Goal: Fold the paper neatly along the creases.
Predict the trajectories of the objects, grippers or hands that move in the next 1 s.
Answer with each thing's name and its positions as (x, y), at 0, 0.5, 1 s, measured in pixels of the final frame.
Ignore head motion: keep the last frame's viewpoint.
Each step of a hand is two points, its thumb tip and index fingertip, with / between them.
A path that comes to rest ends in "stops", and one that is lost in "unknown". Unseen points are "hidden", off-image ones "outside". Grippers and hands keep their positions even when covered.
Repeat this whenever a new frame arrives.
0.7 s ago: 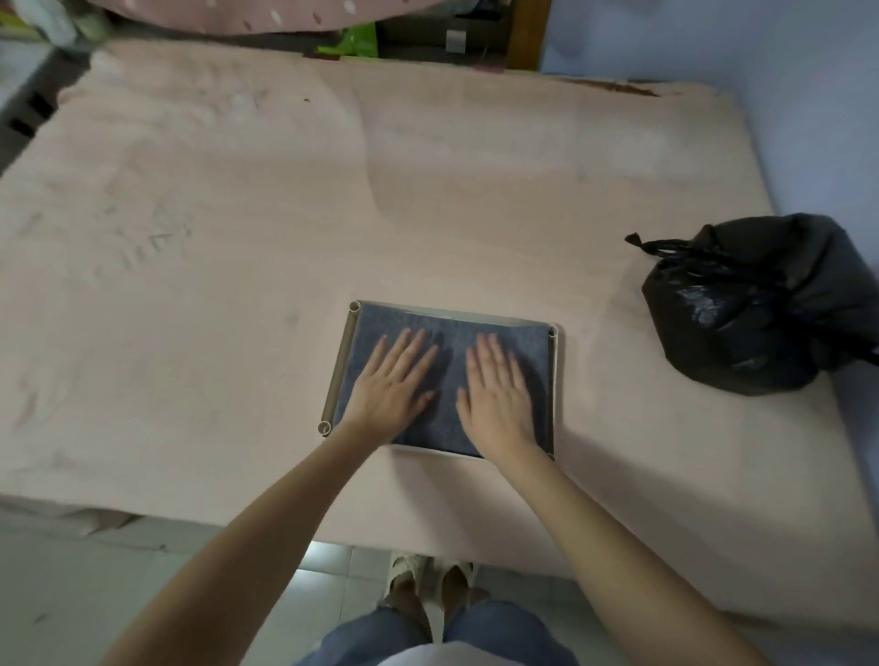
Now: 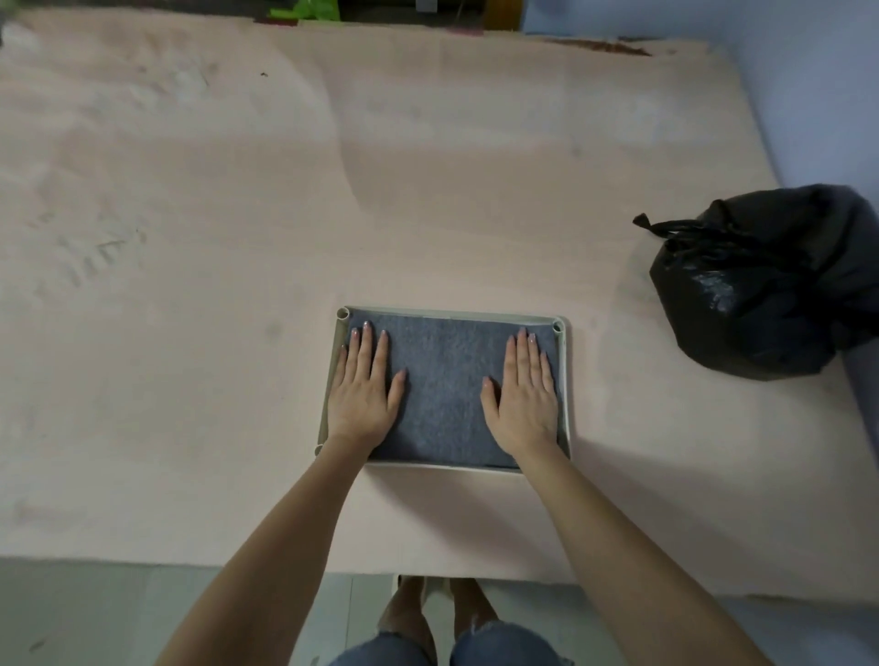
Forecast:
left hand: (402, 370)/(379, 331) (443, 381)/(432, 339) (407, 368)/(389, 329)
right hand: (491, 375)/(520, 338) (457, 380)/(467, 342) (501, 369)/(530, 335)

